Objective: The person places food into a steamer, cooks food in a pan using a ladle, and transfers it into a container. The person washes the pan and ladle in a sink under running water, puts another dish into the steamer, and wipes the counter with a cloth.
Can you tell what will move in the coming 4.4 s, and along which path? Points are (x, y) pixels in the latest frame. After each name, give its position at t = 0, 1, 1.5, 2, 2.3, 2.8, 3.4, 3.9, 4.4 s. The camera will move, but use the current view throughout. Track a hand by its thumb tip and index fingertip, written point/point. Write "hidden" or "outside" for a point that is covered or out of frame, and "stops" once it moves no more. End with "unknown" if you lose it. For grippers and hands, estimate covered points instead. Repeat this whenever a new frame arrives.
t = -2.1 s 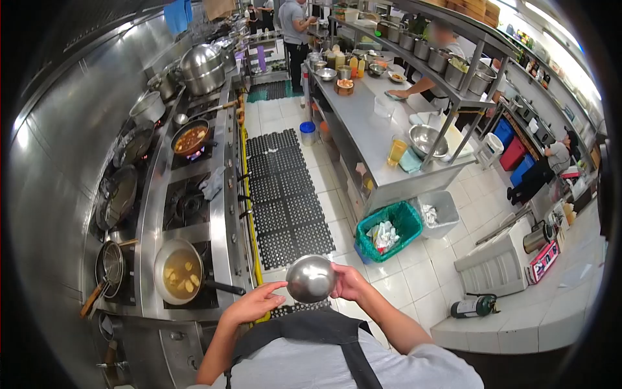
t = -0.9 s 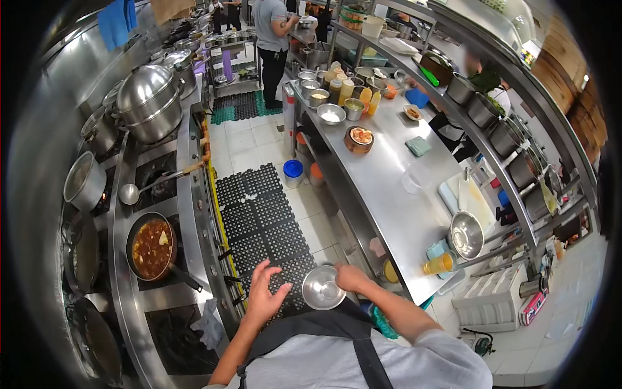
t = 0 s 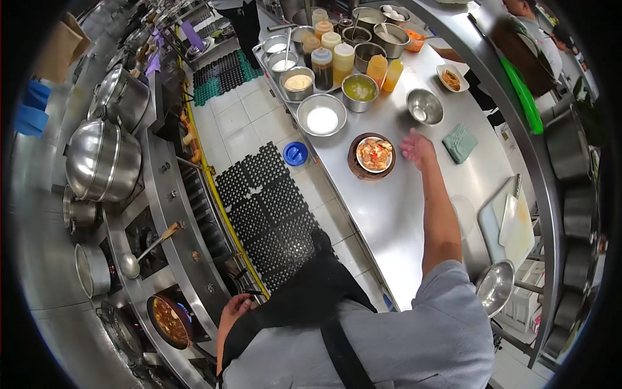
brown steamer basket with dish of food: (372, 156) (383, 191) (380, 196) (356, 195) (280, 163) (196, 127) (160, 78) (95, 88) hidden
domed steel steamer lid: (89, 159) (89, 159) (89, 159) (89, 159) (89, 159) (89, 159) (90, 153) (67, 180) (68, 168)
left hand: (247, 300)/(249, 298) (250, 259)/(251, 256) (242, 260)/(246, 257) (207, 227)/(209, 219) (163, 190)/(166, 179) (75, 141)/(73, 139) (65, 140)/(62, 146) (42, 181)/(46, 184) (39, 184)/(44, 186)
right hand: (412, 131)/(408, 133) (399, 175)/(399, 169) (398, 186)/(399, 182) (368, 184)/(377, 180) (290, 146)/(296, 140) (202, 107)/(206, 104) (164, 65)/(166, 61) (94, 73)/(95, 73) (89, 164)/(93, 162)

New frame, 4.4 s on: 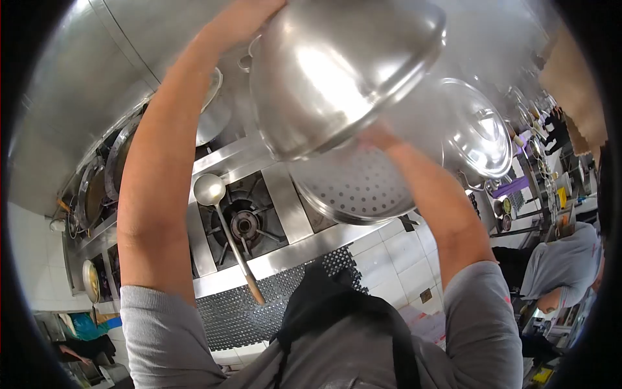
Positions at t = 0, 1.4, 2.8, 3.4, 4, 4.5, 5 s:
domed steel steamer lid: (342, 70) (366, 142) stops
gray cloth: hidden hidden (135, 301) (142, 299) (210, 302) (208, 275) (186, 211)
left hand: outside/(284, 12) (297, 379)/(294, 378) (199, 357)/(194, 353) (146, 302)/(141, 298) (218, 314)/(216, 308) (201, 332)/(199, 324) (211, 369)/(213, 369)
right hand: (351, 124)/(357, 128) (311, 270)/(317, 259) (317, 267)/(322, 261) (311, 341)/(318, 339) (228, 312)/(229, 314) (214, 294)/(208, 281) (190, 214)/(188, 206)

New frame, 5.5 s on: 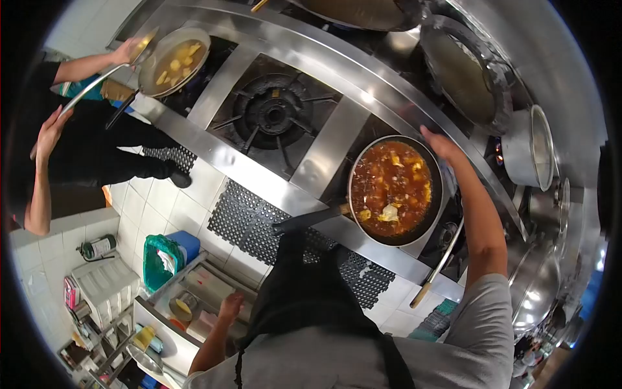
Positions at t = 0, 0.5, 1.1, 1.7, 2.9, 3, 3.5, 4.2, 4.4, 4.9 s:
gray cloth: (396, 158) (325, 140) (213, 145) (285, 183) (414, 247) (415, 267) (307, 219) (271, 170) (259, 172) (259, 172)
long steel ladle with wooden grip: (447, 253) (447, 253) (447, 253) (447, 253) (447, 253) (447, 253) (450, 248) (428, 270) (426, 264) (422, 264)
left hand: (241, 296)/(243, 296) (243, 230)/(238, 217) (206, 152)/(195, 132) (285, 197)/(291, 176) (417, 267)/(424, 259) (416, 283)/(424, 278) (314, 241)/(320, 230) (284, 177)/(274, 155) (320, 246)/(310, 241) (329, 242)/(318, 241)
right hand: (422, 127)/(425, 138) (279, 170)/(304, 172) (402, 284)/(407, 275) (381, 314)/(388, 308) (396, 351)/(401, 344) (402, 338)/(410, 329) (421, 283)/(425, 279) (390, 326)/(396, 311) (387, 321)/(394, 310) (389, 319)/(402, 307)

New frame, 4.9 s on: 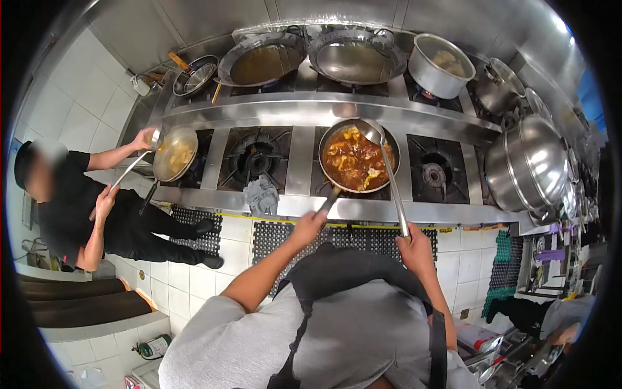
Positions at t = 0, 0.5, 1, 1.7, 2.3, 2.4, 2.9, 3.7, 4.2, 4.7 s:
long steel ladle with wooden grip: (392, 183) (396, 186) (394, 182) (390, 184) (385, 193) (384, 195) (386, 192) (375, 196) (373, 175) (369, 193)
left hand: (325, 213)/(320, 221) (336, 222)/(329, 227) (337, 220)/(329, 223) (341, 223)/(334, 226) (346, 217)/(342, 229) (351, 221)/(346, 233) (335, 210)/(340, 224) (282, 277)/(283, 282) (288, 257)/(290, 260) (284, 276)/(283, 282)
right hand: (400, 240)/(406, 227) (403, 240)/(412, 225) (402, 234)/(411, 219) (394, 234)/(401, 221) (392, 243)/(397, 229) (395, 246)/(400, 232) (400, 242)/(404, 226) (395, 246)/(397, 229) (383, 221)/(388, 206) (396, 238)/(396, 221)

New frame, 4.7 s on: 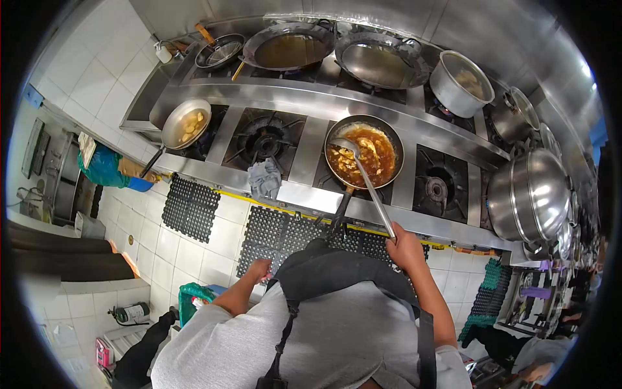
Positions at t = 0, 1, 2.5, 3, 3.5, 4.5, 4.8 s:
long steel ladle with wooden grip: (371, 193) (392, 190) (387, 204) (399, 188) (387, 204) (389, 203) (382, 206)
left hand: (272, 262)/(270, 268) (274, 253)/(274, 257) (273, 261)/(272, 264) (276, 248)/(277, 253) (275, 260)/(274, 259) (275, 255)/(275, 254) (276, 250)/(276, 254)
right hand: (391, 241)/(394, 224) (400, 237)/(401, 222) (392, 256)/(391, 251) (403, 235)/(409, 220) (390, 257)/(389, 251) (391, 256)/(391, 254) (394, 259)/(394, 245)

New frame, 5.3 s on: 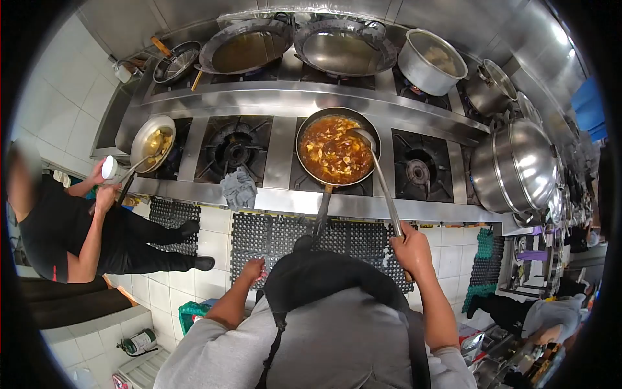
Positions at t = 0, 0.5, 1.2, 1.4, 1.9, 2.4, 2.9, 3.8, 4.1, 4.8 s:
long steel ladle with wooden grip: (385, 190) (377, 201) (376, 202) (378, 196) (373, 195) (364, 185) (341, 180) (358, 179) (351, 189) (370, 180)
left hand: (263, 260)/(264, 264) (264, 263)/(264, 265) (266, 261)/(266, 262) (266, 270)/(266, 268) (297, 215)/(307, 220) (347, 227)/(345, 227) (351, 227)/(349, 225) (322, 215)/(321, 220) (316, 215)/(314, 220) (314, 215)/(311, 221)
right hand: (395, 238)/(399, 225) (391, 256)/(396, 240) (384, 256)/(389, 242) (386, 251)/(391, 235) (378, 253)/(381, 241) (357, 220)/(360, 223) (345, 226)/(350, 224) (360, 231)/(365, 217) (359, 235)/(356, 225) (375, 232)/(383, 214)

